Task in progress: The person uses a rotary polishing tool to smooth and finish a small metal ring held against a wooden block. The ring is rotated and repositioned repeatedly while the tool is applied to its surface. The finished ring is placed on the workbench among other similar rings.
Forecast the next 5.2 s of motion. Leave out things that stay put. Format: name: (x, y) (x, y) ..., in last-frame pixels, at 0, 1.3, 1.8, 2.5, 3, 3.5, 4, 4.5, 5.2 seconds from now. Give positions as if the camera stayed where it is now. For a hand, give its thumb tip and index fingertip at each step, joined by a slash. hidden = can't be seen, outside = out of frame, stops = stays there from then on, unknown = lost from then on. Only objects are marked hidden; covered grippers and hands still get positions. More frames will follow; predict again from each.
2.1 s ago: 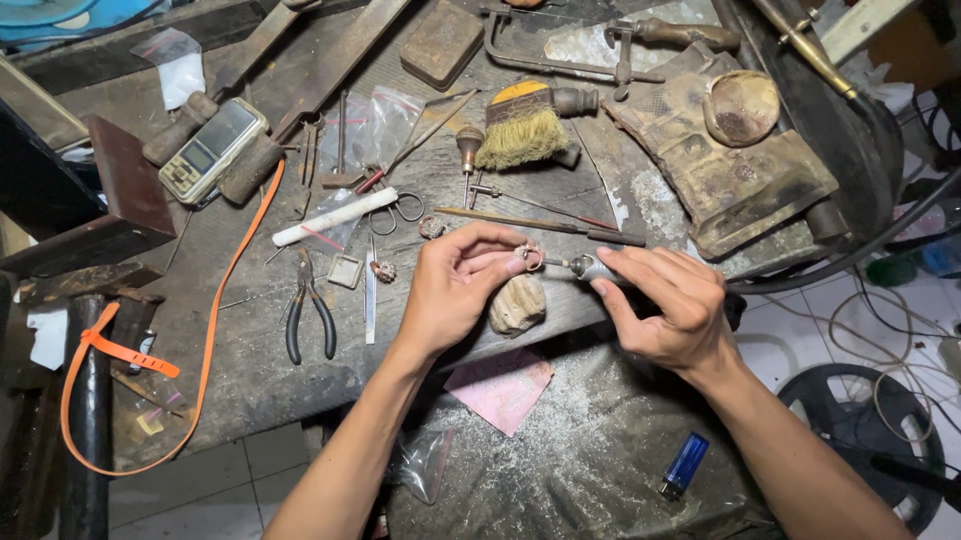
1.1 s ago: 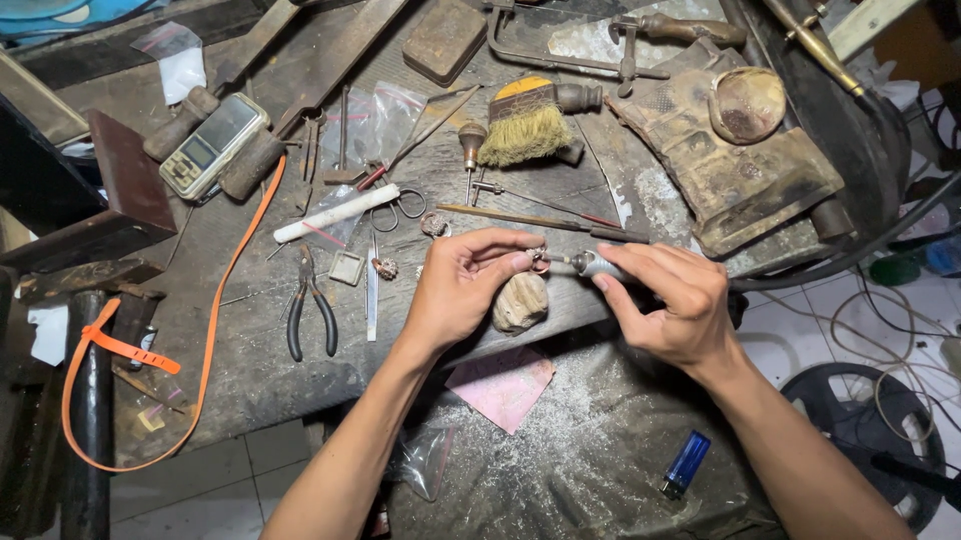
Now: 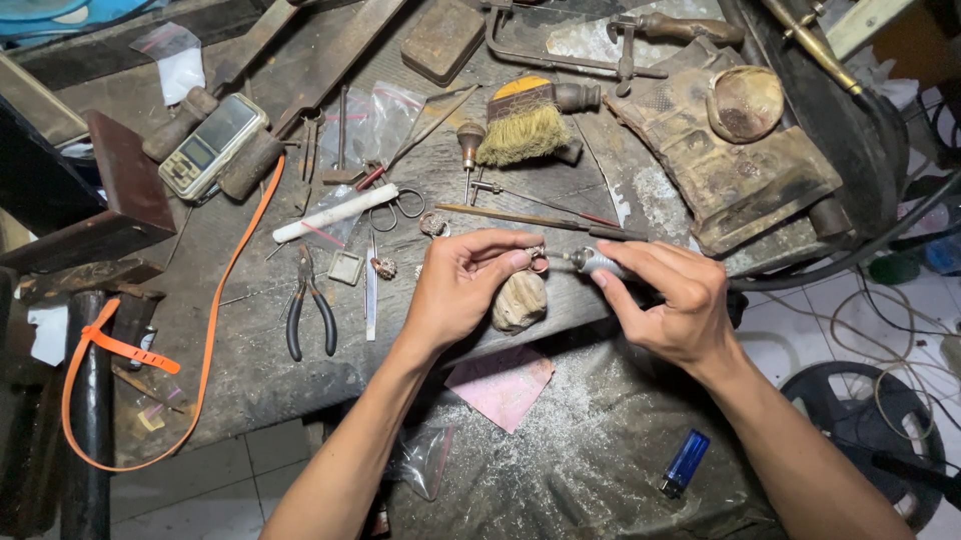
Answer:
left hand: (531, 257)/(540, 234) (528, 253)/(536, 230) (530, 253)/(538, 231) (530, 252)/(539, 230) (532, 253)/(541, 231) (530, 252)/(539, 228) (535, 257)/(534, 223) (538, 261)/(538, 214) (539, 263)/(547, 227)

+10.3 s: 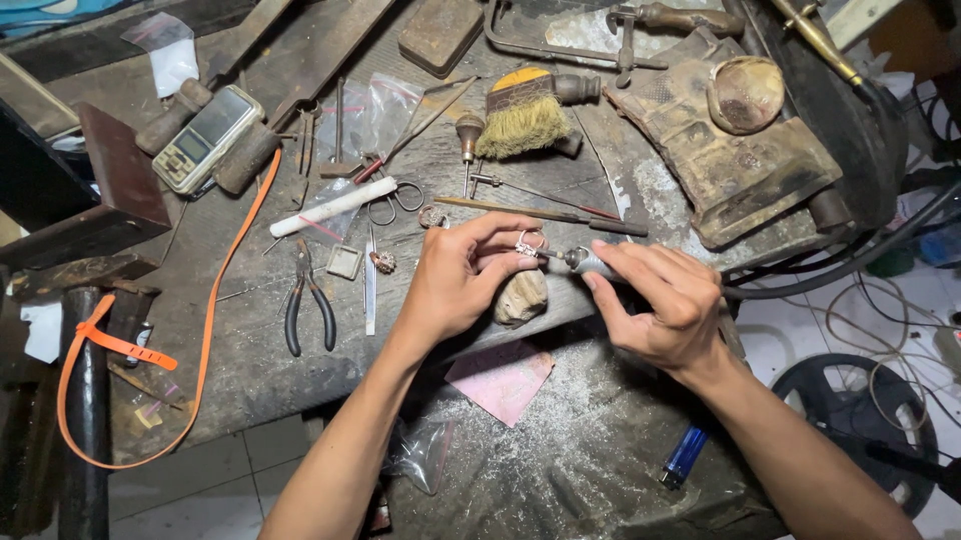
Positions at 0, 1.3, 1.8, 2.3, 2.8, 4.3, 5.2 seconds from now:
grey rotary polishing handpiece: (595, 264) (613, 254) (612, 256) (612, 253) (587, 255) (579, 261) (591, 259)
left hand: (533, 256)/(538, 219) (519, 242)/(539, 221) (524, 254)/(537, 218) (510, 238)/(517, 212) (520, 250)/(530, 218) (525, 252)/(535, 222) (531, 260)/(525, 216)
right hand: (588, 268)/(589, 250) (606, 258)/(611, 237) (605, 259)/(610, 238) (605, 259)/(609, 238) (583, 259)/(585, 241) (572, 268)/(575, 248) (589, 264)/(590, 246)

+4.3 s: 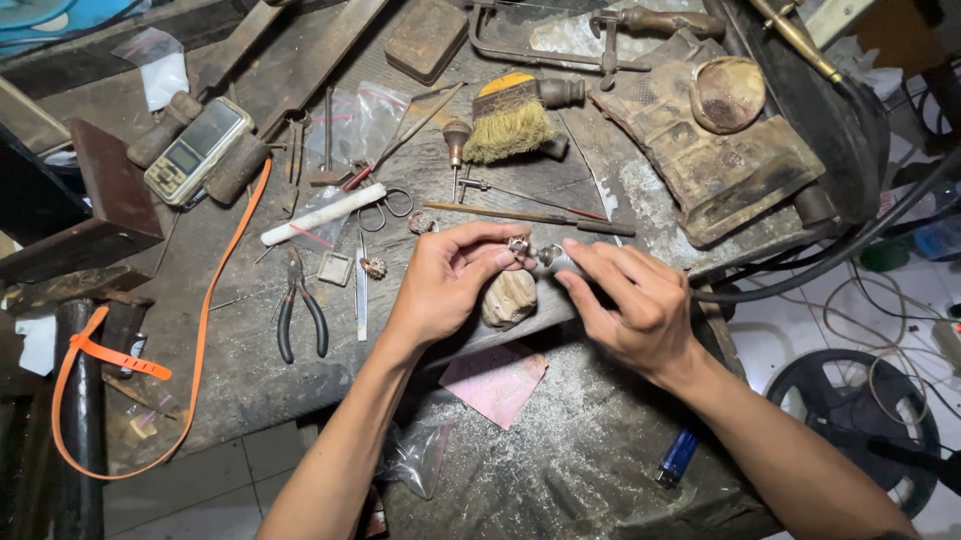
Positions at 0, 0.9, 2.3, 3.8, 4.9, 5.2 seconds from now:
ornate metal ring: (518, 246) (514, 238) (520, 246) (517, 249) (504, 242) (497, 240)
grey rotary polishing handpiece: (566, 261) (578, 259) (566, 268) (561, 272) (593, 267) (595, 266)
left hand: (514, 253)/(524, 224) (520, 261)/(513, 218) (526, 261)/(529, 229) (526, 262)/(531, 232) (497, 239)/(506, 221) (490, 236)/(504, 219)
right hand: (560, 268)/(562, 248) (576, 264)/(576, 246) (566, 274)/(566, 255) (558, 277)/(557, 257) (584, 271)/(588, 255) (585, 271)/(589, 255)

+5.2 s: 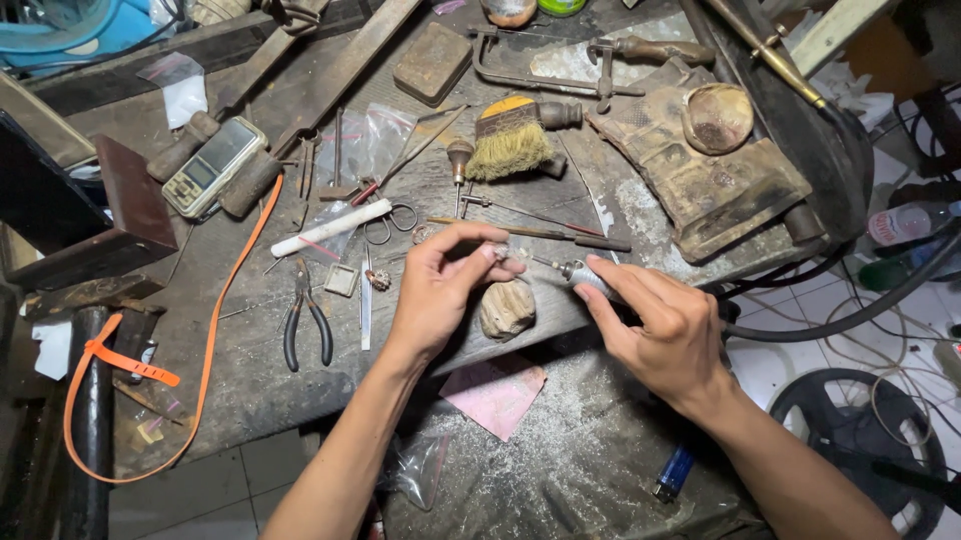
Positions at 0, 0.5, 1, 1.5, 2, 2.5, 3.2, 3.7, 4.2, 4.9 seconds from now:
ornate metal ring: (499, 252) (499, 246) (491, 253) (511, 249) (516, 250) (525, 255) (527, 257) (526, 259) (525, 260) (521, 252)
grey rotary polishing handpiece: (592, 278) (590, 277) (589, 276) (581, 277) (577, 277) (571, 279) (570, 286) (570, 277) (569, 284) (577, 285)
left hand: (491, 248)/(505, 233) (487, 245)/(496, 227) (487, 249)/(497, 226) (512, 262)/(511, 229) (520, 267)/(518, 223) (529, 269)/(533, 237) (532, 271)/(537, 241) (530, 270)/(538, 239) (532, 270)/(540, 241) (526, 266)/(530, 235)
right hand: (582, 283)/(586, 267) (581, 282)/(584, 268) (580, 284)/(582, 267) (577, 285)/(580, 269) (575, 284)/(575, 270) (571, 284)/(573, 270) (566, 292)/(569, 276) (569, 284)/(572, 268) (565, 288)/(565, 270) (573, 292)/(574, 276)

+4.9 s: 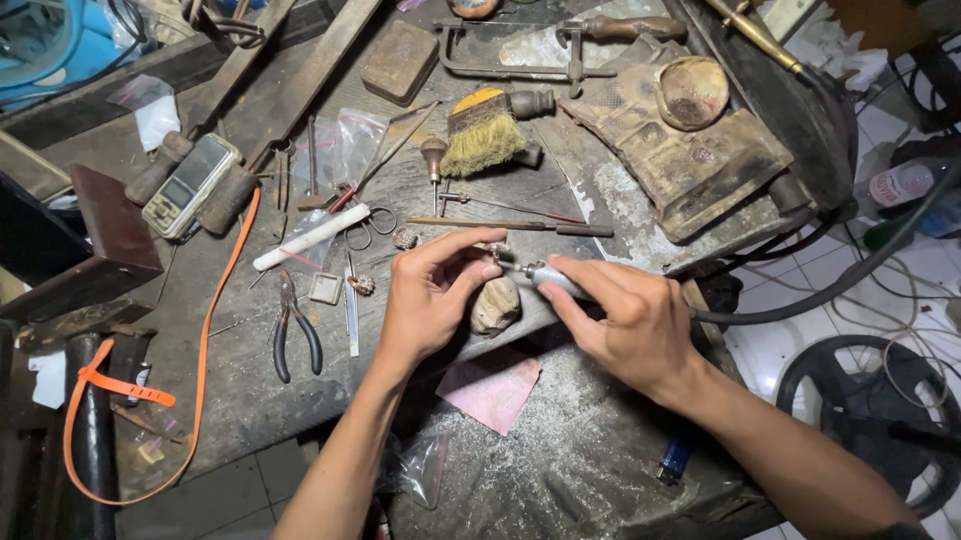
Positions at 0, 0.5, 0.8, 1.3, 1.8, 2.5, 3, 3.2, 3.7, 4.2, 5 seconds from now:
ornate metal ring: (494, 251) (482, 242) (483, 245) (484, 250) (485, 253) (483, 253) stops
grey rotary polishing handpiece: (554, 279) (574, 261) (571, 260) (570, 256) stops
left hand: (500, 264)/(501, 232) (469, 241)/(479, 222) (469, 241)/(477, 229) (475, 244)/(485, 224) (471, 242)/(486, 221) (470, 242)/(484, 222) (478, 249)/(484, 217) (476, 247)/(485, 218) (474, 246)/(477, 218) stops
right hand: (550, 287)/(550, 270) (565, 267)/(569, 249) (563, 267)/(567, 243) (565, 263)/(568, 234) (563, 264)/(565, 234) stops

